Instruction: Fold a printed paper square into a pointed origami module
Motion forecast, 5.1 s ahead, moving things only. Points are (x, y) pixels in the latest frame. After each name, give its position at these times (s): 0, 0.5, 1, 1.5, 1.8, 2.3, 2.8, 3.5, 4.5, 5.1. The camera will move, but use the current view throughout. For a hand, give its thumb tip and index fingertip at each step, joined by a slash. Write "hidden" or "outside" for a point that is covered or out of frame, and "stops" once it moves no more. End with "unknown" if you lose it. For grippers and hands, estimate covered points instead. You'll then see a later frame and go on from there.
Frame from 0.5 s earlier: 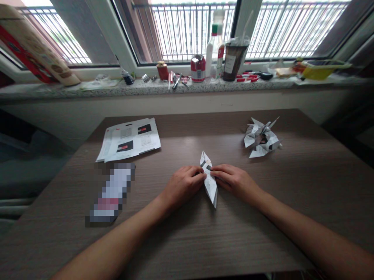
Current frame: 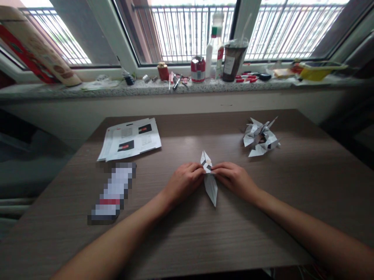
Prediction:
left hand: (204, 176)/(205, 176) (205, 177)/(205, 176) (203, 176)/(204, 176) (202, 174)/(200, 171) (203, 174)/(203, 167) (206, 176)/(204, 167) (203, 180)/(206, 168) (201, 181)/(205, 177) (205, 177)/(205, 172) (204, 173)/(205, 171)
right hand: (216, 176)/(211, 176) (215, 175)/(212, 175) (214, 174)/(212, 175) (213, 173)/(215, 172) (212, 174)/(212, 173) (213, 175)/(207, 172) (213, 179)/(207, 176) (214, 175)/(211, 166) (215, 171)/(214, 170) (215, 170)/(214, 171)

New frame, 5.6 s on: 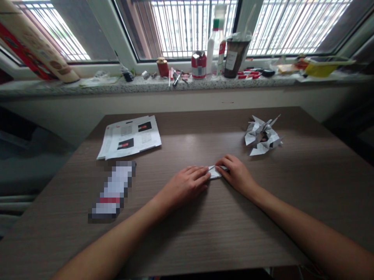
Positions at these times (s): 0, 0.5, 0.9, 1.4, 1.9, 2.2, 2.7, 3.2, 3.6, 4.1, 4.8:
left hand: (206, 186)/(212, 177) (205, 192)/(213, 176) (205, 192)/(212, 176) (204, 193)/(212, 178) (203, 195)/(211, 180) (205, 195)/(213, 179) (205, 194)/(214, 177) (206, 194)/(211, 177) (205, 192)/(210, 176) (204, 193)/(210, 177) (202, 191)/(210, 181)
right hand: (217, 167)/(217, 169) (217, 168)/(218, 170) (209, 189)/(207, 165) (207, 195)/(206, 165) (212, 189)/(210, 163) (222, 181)/(222, 158) (207, 197)/(205, 167) (207, 196)/(206, 166) (207, 195)/(206, 166) (218, 189)/(216, 163) (219, 186)/(215, 163)

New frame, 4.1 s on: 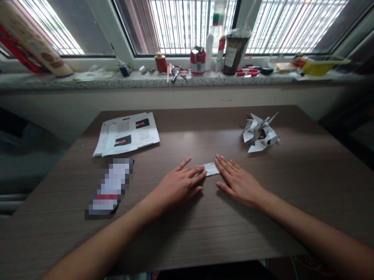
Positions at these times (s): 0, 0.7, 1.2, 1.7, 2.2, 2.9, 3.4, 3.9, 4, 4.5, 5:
left hand: (203, 189)/(209, 174) (201, 187)/(209, 177) (200, 185)/(209, 176) (202, 177)/(205, 172) (201, 172)/(204, 171) (203, 177)/(210, 170) (206, 182)/(210, 169) (200, 176)/(208, 170) stops
right hand: (217, 185)/(215, 160) (217, 182)/(213, 160) (218, 176)/(210, 168) (218, 174)/(210, 169) (219, 169)/(214, 167) (219, 165)/(215, 161) (216, 174)/(207, 168) (218, 172)/(209, 169) (218, 173)/(210, 170) (218, 174)/(209, 171) (216, 171)/(210, 170)

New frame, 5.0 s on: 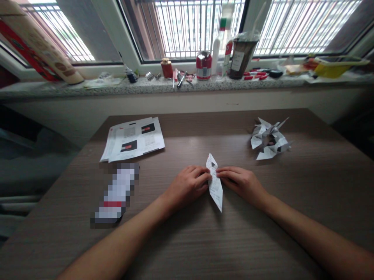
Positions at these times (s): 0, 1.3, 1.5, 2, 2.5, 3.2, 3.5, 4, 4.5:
folded printed paper origami module: (214, 181) (212, 170) (212, 169) (212, 169) (213, 169) (212, 171) (211, 172) (211, 174) (213, 176)
left hand: (208, 185)/(212, 179) (206, 180)/(209, 179) (207, 178)/(209, 178) (208, 176)/(207, 177) (208, 176)/(211, 173) (208, 180)/(211, 171) (207, 182)/(209, 175) (205, 184)/(207, 180) (205, 182)/(208, 181)
right hand: (223, 180)/(217, 178) (220, 179)/(217, 180) (220, 177)/(217, 178) (218, 178)/(217, 175) (218, 179)/(214, 176) (218, 181)/(211, 168) (218, 181)/(212, 167) (221, 180)/(214, 170) (219, 178)/(214, 170)

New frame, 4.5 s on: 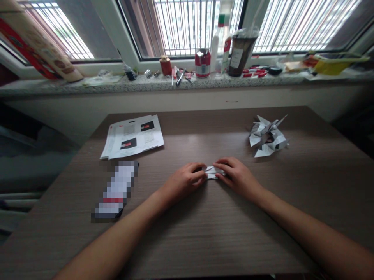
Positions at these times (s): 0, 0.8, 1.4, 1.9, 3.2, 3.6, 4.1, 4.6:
left hand: (204, 179)/(207, 178) (205, 187)/(210, 178) (206, 191)/(214, 179) (205, 193)/(212, 179) (204, 188)/(212, 179) (205, 187)/(212, 179) (205, 185)/(212, 176) (207, 181)/(209, 176)
right hand: (217, 175)/(213, 167) (210, 194)/(208, 166) (216, 187)/(216, 160) (210, 193)/(208, 165) (224, 176)/(219, 158) (231, 171)/(225, 163) (224, 177)/(216, 171) (222, 177)/(215, 174)

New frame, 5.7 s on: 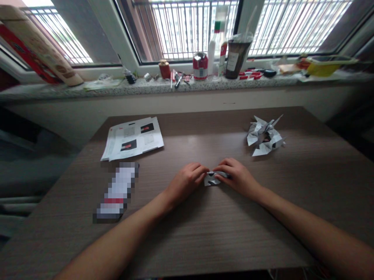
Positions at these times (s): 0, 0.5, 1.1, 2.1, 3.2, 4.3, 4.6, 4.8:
left hand: (206, 174)/(208, 174) (208, 177)/(209, 175) (208, 178)/(209, 178) (205, 178)/(207, 179) (206, 179)/(207, 179) (202, 178)/(206, 179) (205, 185)/(207, 178) (205, 181)/(207, 176)
right hand: (216, 176)/(213, 173) (216, 176)/(214, 173) (215, 178)/(214, 176) (220, 177)/(219, 177) (225, 175)/(225, 178) (221, 180)/(216, 179) (222, 179)/(217, 175) (223, 177)/(218, 175)

